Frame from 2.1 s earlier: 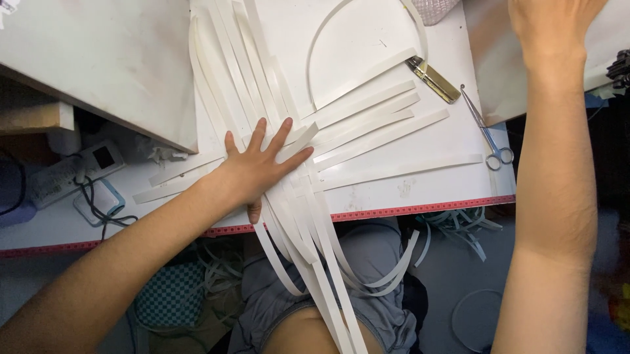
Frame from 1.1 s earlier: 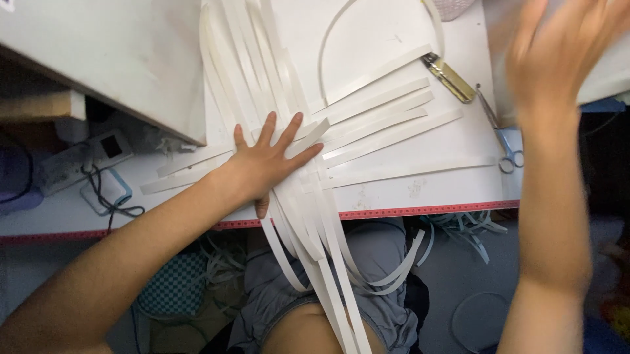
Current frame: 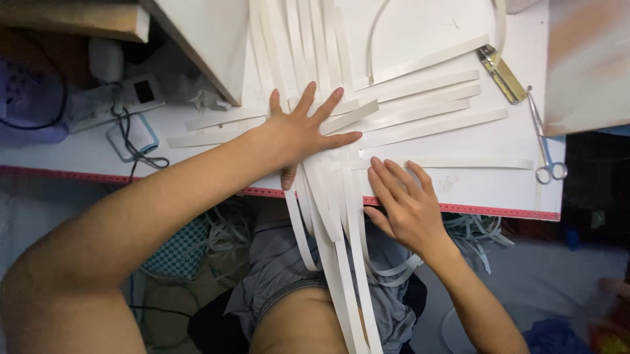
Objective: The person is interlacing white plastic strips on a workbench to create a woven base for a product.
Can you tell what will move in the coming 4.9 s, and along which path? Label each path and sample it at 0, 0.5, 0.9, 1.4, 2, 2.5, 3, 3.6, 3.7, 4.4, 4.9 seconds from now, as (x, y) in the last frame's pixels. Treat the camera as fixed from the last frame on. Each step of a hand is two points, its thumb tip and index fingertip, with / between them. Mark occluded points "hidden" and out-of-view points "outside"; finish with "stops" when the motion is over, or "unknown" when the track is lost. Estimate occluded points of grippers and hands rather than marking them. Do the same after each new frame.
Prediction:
left hand: (266, 182)/(352, 138) (284, 192)/(352, 140) (287, 190)/(352, 140) (268, 161)/(268, 136) (273, 147)/(273, 124) (270, 149)/(277, 129) (270, 151)/(279, 135) (267, 150)/(277, 129) (268, 149)/(277, 128) (266, 151)/(278, 120) (267, 151)/(277, 119)
right hand: (361, 206)/(366, 170) (355, 200)/(362, 161) (351, 196)/(360, 158) (357, 175)/(362, 155) (342, 153)/(347, 129) (343, 153)/(346, 124) (346, 159)/(351, 131) (341, 148)/(351, 113) (339, 151)/(347, 117) (334, 141)/(347, 117) (342, 129)/(348, 90)

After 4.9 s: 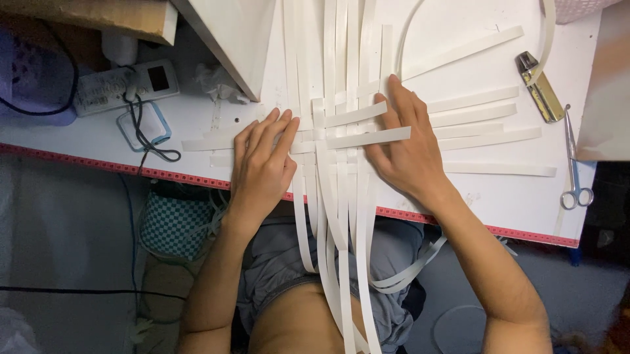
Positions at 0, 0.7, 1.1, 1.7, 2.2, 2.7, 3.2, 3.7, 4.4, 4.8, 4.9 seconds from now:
left hand: (283, 152)/(297, 121) (284, 153)/(297, 121) (284, 154)/(296, 120) (283, 153)/(295, 119) (292, 148)/(302, 116) (300, 167)/(305, 130) (301, 164)/(311, 141) (308, 179)/(310, 151) (307, 172)/(308, 151) (306, 172)/(305, 133) (305, 172)/(305, 134)
right hand: (364, 135)/(376, 96) (368, 114)/(370, 76) (376, 112)/(380, 85) (378, 112)/(379, 105) (374, 148)/(384, 142) (377, 165)/(376, 156) (371, 166)/(369, 154) (370, 174)/(375, 150) (370, 170)/(372, 151) (373, 171)/(381, 147) (372, 171)/(381, 148)

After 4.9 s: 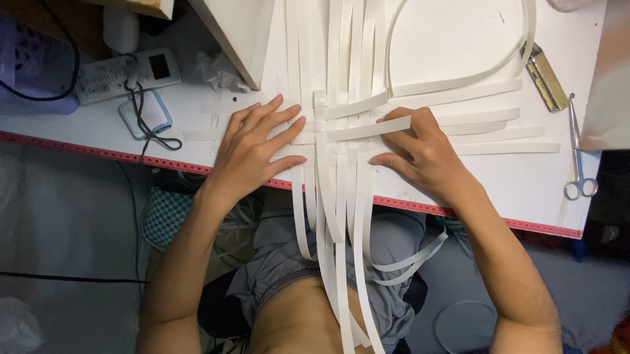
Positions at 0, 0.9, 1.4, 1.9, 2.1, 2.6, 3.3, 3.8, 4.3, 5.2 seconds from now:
left hand: (305, 161)/(304, 123) (303, 160)/(304, 125) (304, 158)/(305, 122) (303, 157)/(305, 122) (304, 158)/(302, 118) (307, 144)/(313, 96) (304, 144)/(313, 102) (305, 139)/(314, 104) stops
right hand: (372, 161)/(381, 137) (366, 162)/(372, 116) (366, 159)/(375, 113) (368, 158)/(378, 111) (369, 158)/(378, 111) (365, 159)/(372, 101) (360, 150)/(361, 101) (358, 149)/(361, 107) (377, 167)/(380, 108) (369, 175)/(373, 115)

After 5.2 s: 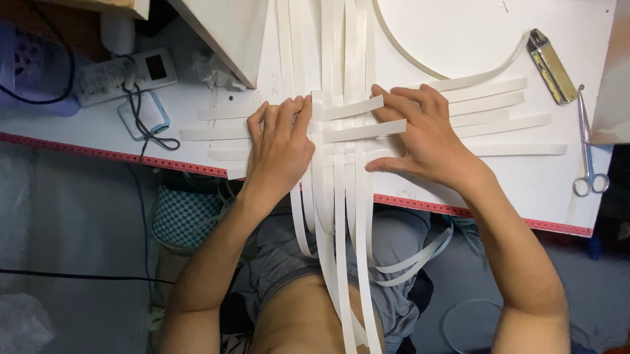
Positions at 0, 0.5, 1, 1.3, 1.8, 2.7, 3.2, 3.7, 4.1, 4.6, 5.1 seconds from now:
long curved white plastic strip: (387, 31) (387, 31) (387, 31) (387, 31) (387, 31) (473, 23) (356, 281) (400, 226) (428, 218) (438, 206) (471, 204)
left hand: (302, 134)/(310, 100) (302, 135)/(310, 99) (285, 127)/(303, 99) (287, 155)/(308, 138) (247, 219)/(267, 206) (225, 245)/(245, 229) (294, 281)/(323, 287) (281, 230)/(308, 221) (332, 208)/(343, 194) (349, 214)/(362, 204) (366, 223)/(372, 223)
right hand: (366, 171)/(370, 110) (366, 172)/(371, 112) (367, 164)/(369, 104) (400, 135)/(399, 110) (529, 220)/(523, 203) (513, 62)/(512, 67) (421, 251)/(431, 250) (489, 209)/(508, 216) (431, 223)/(447, 197) (419, 201)/(402, 189) (435, 184)/(445, 191)

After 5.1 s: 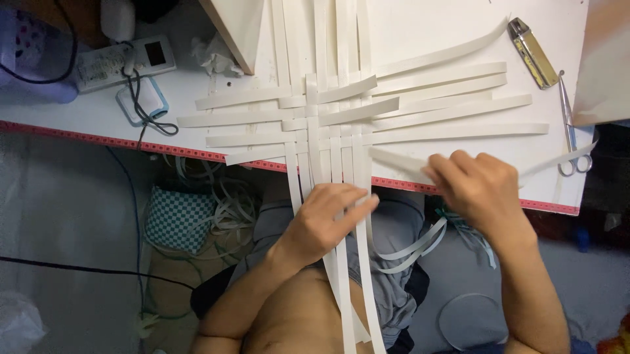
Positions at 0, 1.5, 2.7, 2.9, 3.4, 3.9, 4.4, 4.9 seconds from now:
long curved white plastic strip: (463, 177) (513, 173) (473, 188) (473, 189) (505, 177) (500, 171) (466, 151) (468, 159)
left hand: (363, 201)/(370, 198) (359, 184)/(364, 187) (361, 180)/(368, 181) (358, 180)/(367, 180) (350, 181)/(355, 183) (350, 182)/(350, 184) (349, 186)/(348, 178) (344, 184)/(348, 177)
right hand: (428, 164)/(438, 170) (397, 154)/(403, 158) (404, 148)/(400, 160) (399, 152)/(396, 163) (393, 158)/(397, 163) (388, 160)/(391, 165) (395, 154)/(390, 159) (400, 154)/(403, 169)

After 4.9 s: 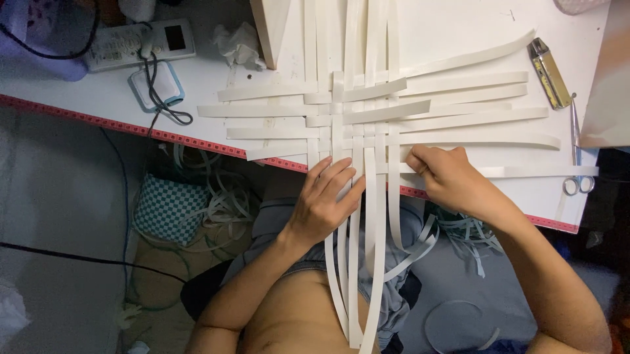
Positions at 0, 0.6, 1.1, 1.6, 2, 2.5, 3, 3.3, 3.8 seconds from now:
long curved white plastic strip: (489, 172) (494, 187) (473, 203) (496, 191) (488, 182) (402, 169) (403, 168) (407, 171) (409, 172)
left hand: (360, 187)/(366, 180) (362, 187)/(363, 180) (340, 192)/(355, 183) (344, 189)/(347, 179) (345, 193)/(343, 180) (342, 188)/(344, 181) (342, 196)/(347, 187) (344, 196)/(345, 190) (359, 196)/(360, 177)
right hand: (415, 161)/(416, 176) (418, 179)/(415, 182) (411, 182)/(402, 167) (415, 182)/(402, 171) (410, 175)/(405, 168) (406, 172)/(401, 167) (418, 166)/(408, 162) (423, 169)/(411, 168) (422, 164)/(403, 163)

